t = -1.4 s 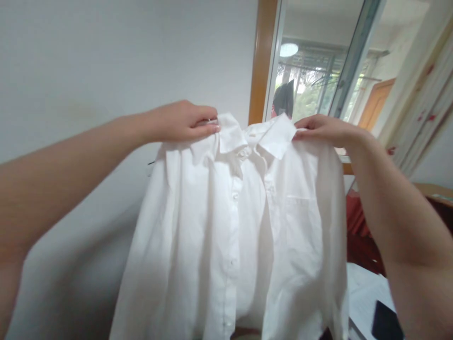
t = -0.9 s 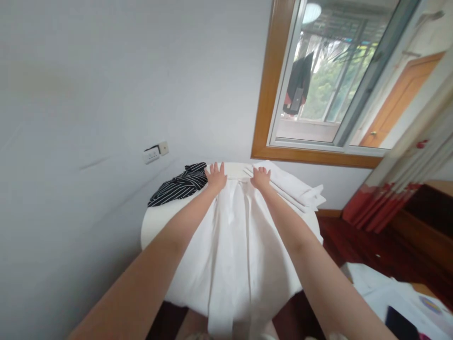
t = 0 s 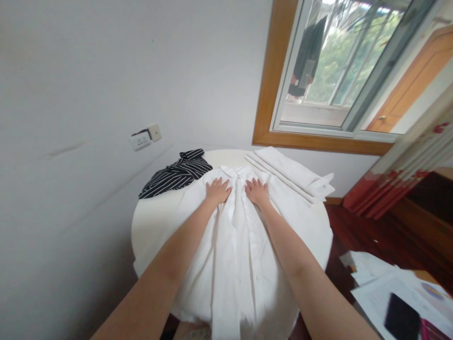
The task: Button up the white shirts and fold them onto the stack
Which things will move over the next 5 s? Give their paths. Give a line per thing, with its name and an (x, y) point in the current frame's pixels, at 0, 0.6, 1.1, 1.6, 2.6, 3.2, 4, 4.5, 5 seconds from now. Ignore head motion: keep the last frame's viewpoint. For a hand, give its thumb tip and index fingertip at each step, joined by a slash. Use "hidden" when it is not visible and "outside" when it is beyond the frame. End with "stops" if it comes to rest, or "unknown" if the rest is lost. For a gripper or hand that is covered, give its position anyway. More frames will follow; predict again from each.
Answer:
left hand: (230, 187)/(228, 180) (226, 190)/(227, 185) (226, 189)/(226, 182) (226, 189)/(226, 183) (226, 189)/(227, 184) (226, 189)/(226, 183) (194, 189)/(186, 191) (175, 194)/(171, 199) (165, 174)/(156, 177)
right hand: (246, 186)/(247, 180) (254, 189)/(252, 184) (239, 190)/(237, 191) (233, 189)/(238, 186) (232, 192)/(238, 191) (232, 189)/(235, 195) (240, 187)/(243, 194) stops

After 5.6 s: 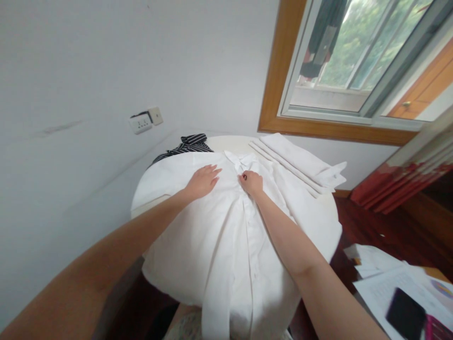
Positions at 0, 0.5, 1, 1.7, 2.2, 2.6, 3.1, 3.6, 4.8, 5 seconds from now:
left hand: (217, 178)/(220, 170) (226, 177)/(228, 170) (233, 177)/(228, 168) (237, 178)/(229, 169) (237, 178)/(235, 170) (237, 178)/(235, 170) (237, 178)/(234, 170) (236, 178)/(238, 170) (228, 199)/(233, 196) (223, 228)/(230, 233)
right hand: (240, 176)/(242, 179) (249, 175)/(245, 171) (243, 174)/(241, 172) (238, 165)/(241, 165) (252, 161)/(250, 162) (245, 170)/(246, 170) (250, 164)/(248, 167) (241, 171)/(241, 167) (241, 196)/(238, 185) (241, 196)/(238, 186)

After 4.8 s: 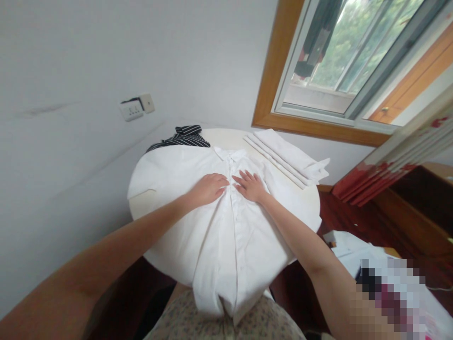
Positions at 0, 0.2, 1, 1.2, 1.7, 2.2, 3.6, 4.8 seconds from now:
white button-up shirt: (230, 212) (229, 213) (230, 219) (231, 219) (231, 222) (230, 218) (232, 213) (231, 211)
left hand: (224, 188)/(229, 186) (221, 213)/(227, 217) (218, 256)/(221, 263) (218, 263)/(212, 271) (218, 271)/(218, 279) (234, 241)/(252, 247) (239, 181)/(237, 172) (239, 182)/(238, 173)

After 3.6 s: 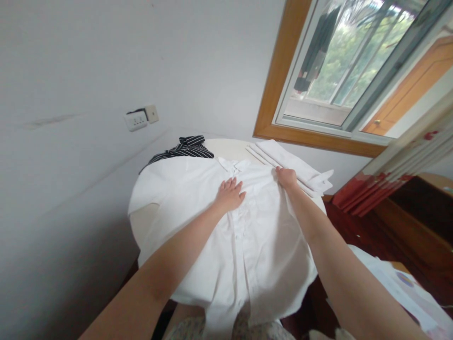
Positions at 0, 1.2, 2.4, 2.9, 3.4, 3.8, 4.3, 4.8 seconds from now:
left hand: (245, 193)/(241, 183) (244, 193)/(243, 184) (217, 155)/(216, 154) (218, 157)/(216, 154) (231, 178)/(230, 171) (233, 184)/(231, 176) (240, 191)/(236, 180) unknown
right hand: (280, 172)/(279, 171) (246, 171)/(248, 166) (248, 162)/(248, 159) (249, 162)/(250, 163) (237, 172)/(234, 168) (235, 182)/(235, 174) (268, 190)/(268, 180) (313, 219)/(317, 226)

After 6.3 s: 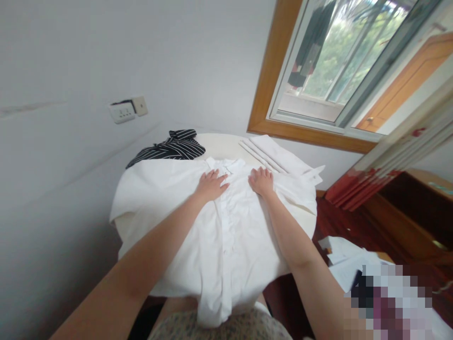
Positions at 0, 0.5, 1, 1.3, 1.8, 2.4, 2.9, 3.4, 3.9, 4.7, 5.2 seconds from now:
left hand: (228, 184)/(227, 175) (215, 180)/(213, 170) (194, 185)/(192, 176) (208, 197)/(209, 186) (215, 208)/(215, 190) (187, 270)/(204, 242) (214, 276)/(232, 242) unknown
right hand: (250, 176)/(253, 169) (237, 183)/(241, 174) (245, 181)/(248, 174) (241, 179)/(242, 180) (221, 186)/(225, 186) (222, 186)/(225, 187) (226, 183)/(227, 187) (237, 174)/(231, 177) (247, 198)/(250, 187) (266, 203)/(267, 193) (239, 175)/(241, 167)

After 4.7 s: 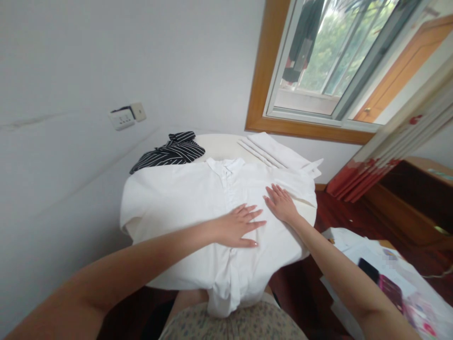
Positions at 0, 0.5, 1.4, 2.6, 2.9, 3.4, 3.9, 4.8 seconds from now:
left hand: (257, 249)/(268, 225) (221, 174)/(221, 167) (223, 170)/(225, 169) (223, 172)/(224, 171) (225, 172)/(224, 171) (224, 171)/(223, 171) stops
right hand: (267, 199)/(268, 189) (240, 173)/(241, 165) (229, 169)/(225, 167) (233, 170)/(229, 168) (233, 170)/(230, 168) (235, 169)/(231, 167) (230, 168)/(232, 166) (227, 168)/(229, 166)

